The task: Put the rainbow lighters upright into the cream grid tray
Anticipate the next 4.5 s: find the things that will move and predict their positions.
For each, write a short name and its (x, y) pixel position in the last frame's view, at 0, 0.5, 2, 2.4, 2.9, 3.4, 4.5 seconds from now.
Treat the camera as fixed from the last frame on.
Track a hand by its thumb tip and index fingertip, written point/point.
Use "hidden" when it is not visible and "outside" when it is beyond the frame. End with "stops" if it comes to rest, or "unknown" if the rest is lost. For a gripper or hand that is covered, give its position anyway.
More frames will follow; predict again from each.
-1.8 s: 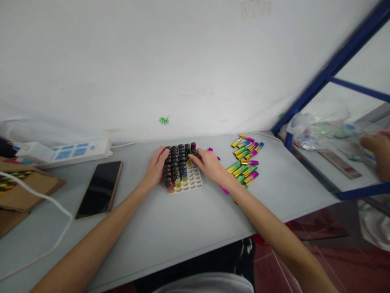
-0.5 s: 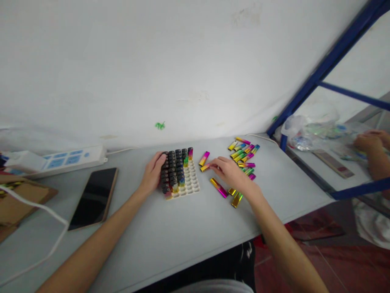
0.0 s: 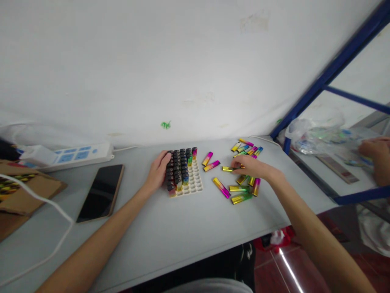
green-gold lighter: (230, 169) (217, 157) (207, 166) (201, 167) (192, 162) stops
green-gold lighter: (238, 189) (238, 189) (238, 189) (238, 189) (238, 189) (238, 189) (235, 176)
right hand: (233, 172)/(233, 169) (219, 147)/(218, 152) (205, 153)/(199, 167) (196, 163)/(196, 164) (192, 162)/(191, 161) (188, 164)/(190, 163) (239, 180)/(238, 176)

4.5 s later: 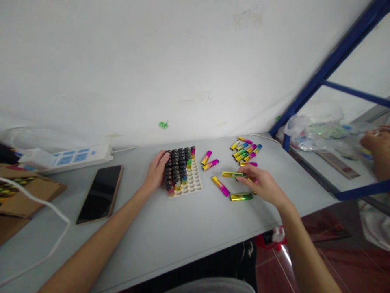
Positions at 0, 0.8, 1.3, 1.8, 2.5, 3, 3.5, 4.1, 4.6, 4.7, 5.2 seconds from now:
green-gold lighter: (232, 174) (200, 161) (210, 164) (204, 160) (191, 164) stops
green-gold lighter: (241, 197) (241, 197) (241, 197) (241, 197) (241, 197) (241, 197) (241, 197) (241, 184) (204, 156) (200, 158) (208, 165)
right hand: (238, 178)/(237, 174) (200, 152)/(199, 161) (200, 162)/(207, 174) (199, 161)/(198, 165) (192, 167)/(192, 167) (189, 168)/(193, 167) (235, 182)/(233, 182) (241, 188)/(241, 184) (206, 148)/(203, 157) (200, 153)/(199, 160) (201, 161)/(207, 173)

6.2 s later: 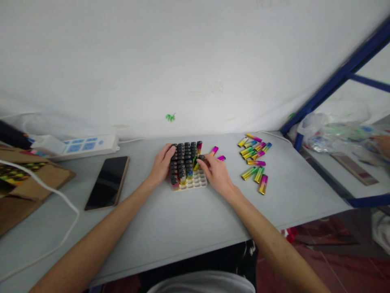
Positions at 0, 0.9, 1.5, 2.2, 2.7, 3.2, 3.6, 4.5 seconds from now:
green-gold lighter: (249, 173) (249, 173) (243, 173) (236, 174) (231, 162) (221, 155) (223, 160) hidden
right hand: (199, 160)/(200, 164) (212, 157)/(213, 162) (240, 173)/(242, 167) (239, 176)/(231, 167) (227, 165)/(227, 164) (215, 150)/(217, 163) (214, 154)/(220, 169) unknown

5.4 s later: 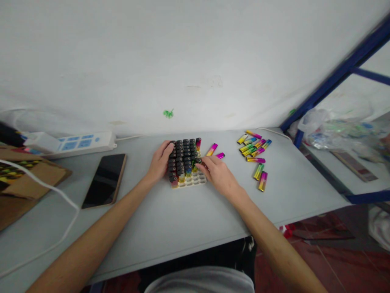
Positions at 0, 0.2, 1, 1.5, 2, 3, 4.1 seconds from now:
pink-gold lighter: (219, 156) (219, 156) (219, 156) (219, 156) (215, 160) (220, 152) (209, 152)
right hand: (196, 165)/(199, 167) (194, 166)/(198, 169) (194, 171)/(199, 172) (228, 153)/(225, 154) (211, 151)/(216, 149) (219, 140)/(216, 156) (204, 146)/(205, 150)

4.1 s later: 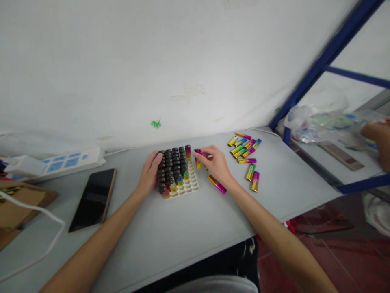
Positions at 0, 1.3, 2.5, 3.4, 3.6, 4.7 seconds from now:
pink-gold lighter: (198, 159) (188, 154) (188, 154) (188, 154) (188, 154) hidden
pink-gold lighter: (195, 162) (195, 162) hidden (205, 152) (196, 160) (189, 157)

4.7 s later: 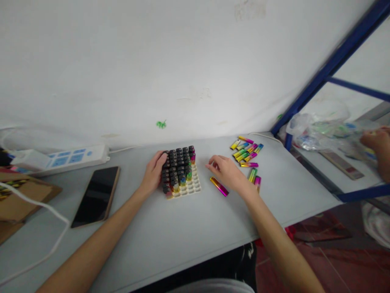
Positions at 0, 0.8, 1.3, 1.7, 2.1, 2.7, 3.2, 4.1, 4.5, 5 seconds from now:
pink-gold lighter: (219, 186) (212, 155) (203, 156) (203, 157) (203, 157) (203, 157) (203, 158) (210, 148) (218, 154) (213, 161)
right hand: (206, 167)/(208, 167) (213, 155)/(210, 153) (204, 155)/(203, 153) (203, 157)/(203, 155) (203, 157)/(203, 155) (203, 157)/(204, 155) (203, 157)/(204, 157) (211, 151)/(210, 148) (217, 147)/(212, 152) (204, 158)/(210, 172)

